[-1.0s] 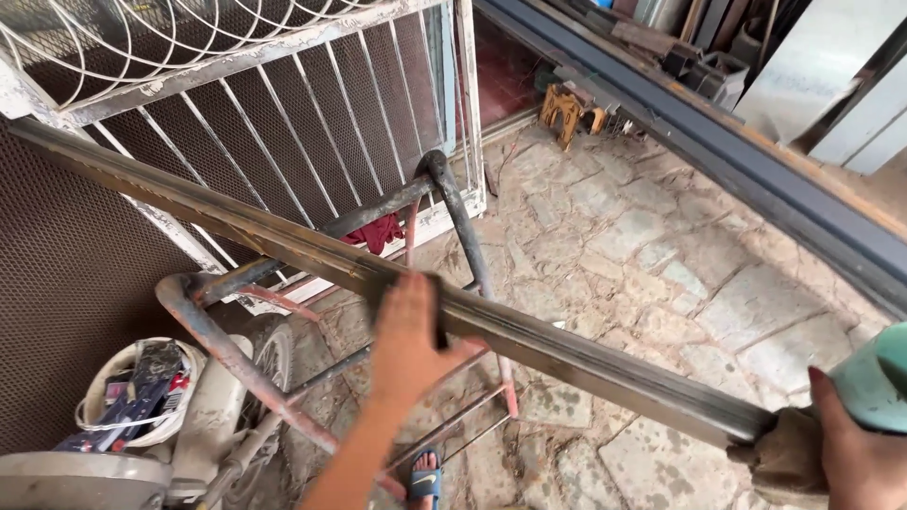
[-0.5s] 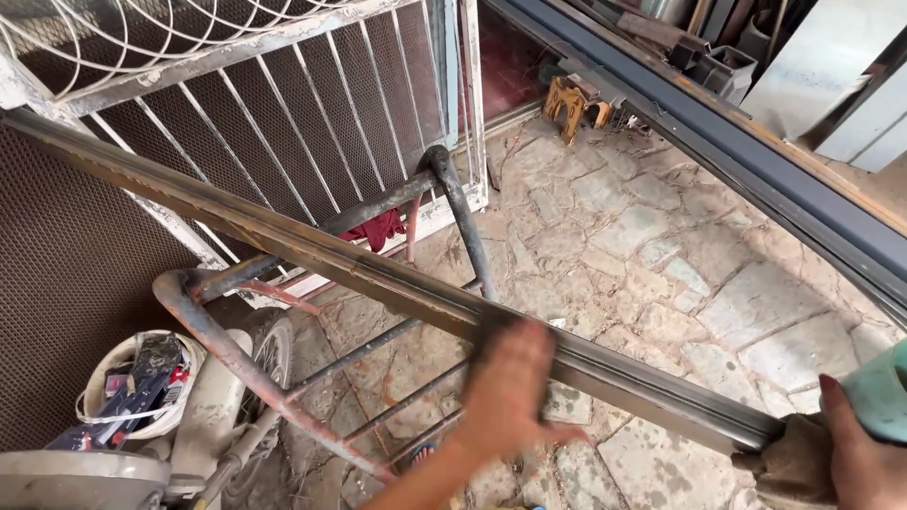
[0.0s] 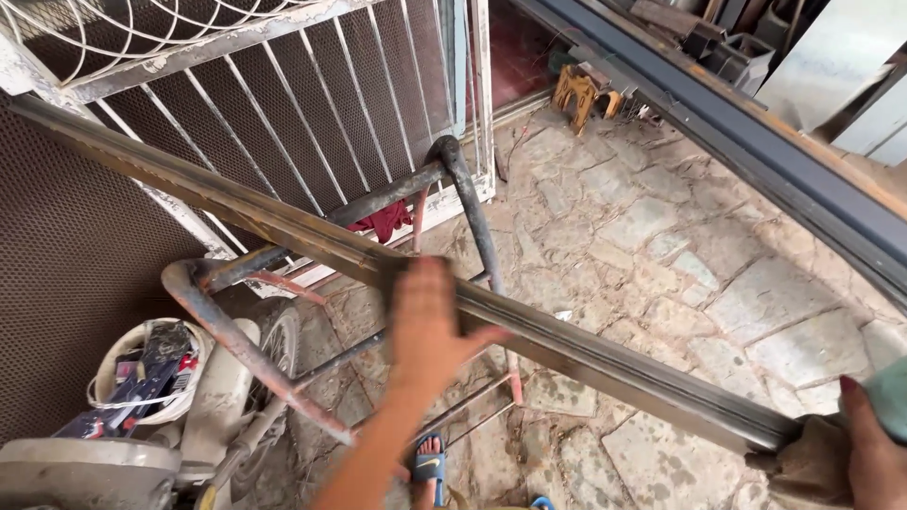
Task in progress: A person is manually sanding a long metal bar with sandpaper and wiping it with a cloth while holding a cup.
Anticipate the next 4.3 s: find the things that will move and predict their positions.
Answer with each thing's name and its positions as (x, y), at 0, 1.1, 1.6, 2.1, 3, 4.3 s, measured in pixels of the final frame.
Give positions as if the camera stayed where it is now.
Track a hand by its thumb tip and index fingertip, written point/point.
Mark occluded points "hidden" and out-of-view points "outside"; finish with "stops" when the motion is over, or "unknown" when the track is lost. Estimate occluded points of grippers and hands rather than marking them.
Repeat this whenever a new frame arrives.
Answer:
dark sandpaper sheet: (417, 293) (472, 316) (510, 339) (482, 314) (550, 350) (637, 395)
teal plastic cup: (889, 399) (882, 399) (895, 394) (902, 396) outside outside
olive-brown cloth: (812, 465) (814, 461) (805, 463) (813, 468) (833, 477) (842, 480)
left hand: (511, 331)/(440, 262) (553, 399)/(508, 302) (561, 407)/(530, 315) (584, 397)/(523, 294) (620, 436)/(578, 331) (712, 478)/(652, 353)
right hand: (850, 377)/(890, 396) (848, 372)/(875, 379) (842, 376)/(904, 411) (846, 376)/outside (836, 387)/outside (828, 384)/outside

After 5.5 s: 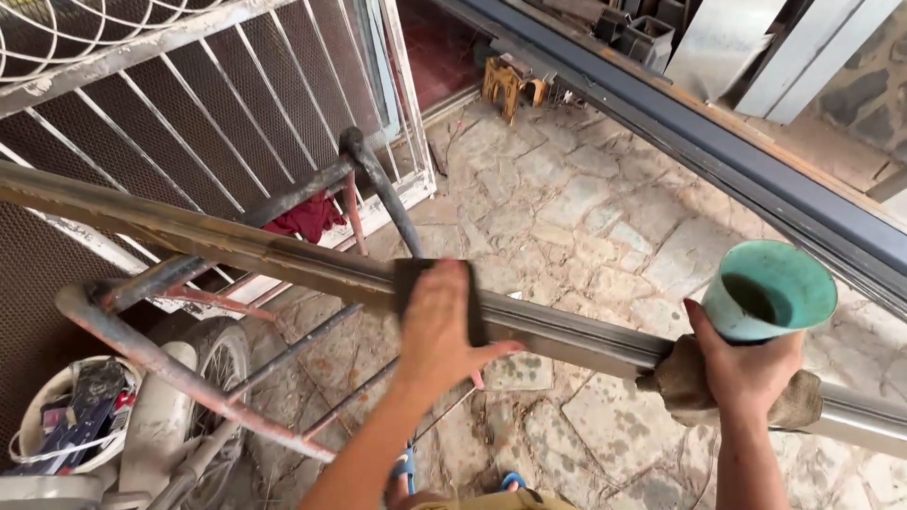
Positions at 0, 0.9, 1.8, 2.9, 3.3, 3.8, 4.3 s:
dark sandpaper sheet: (438, 299) (388, 299) (433, 314) (312, 285) (312, 282) (408, 297) (436, 301)
teal plastic cup: (768, 293) (776, 295) (776, 293) (342, 205) (485, 231) (715, 271) (711, 276)
olive-brown cloth: (716, 385) (719, 388) (708, 381) (431, 290) (480, 315) (642, 358) (652, 363)
left hand: (527, 363)/(464, 270) (478, 347)/(426, 265) (497, 374)/(449, 275) (380, 339)/(333, 257) (379, 334)/(331, 252) (477, 374)/(444, 269) (462, 326)/(470, 284)
right hand: (691, 306)/(772, 307) (700, 305)/(793, 315) (695, 302)/(774, 302) (329, 244)/(381, 202) (442, 258)/(490, 232) (639, 284)/(698, 274) (632, 294)/(708, 281)

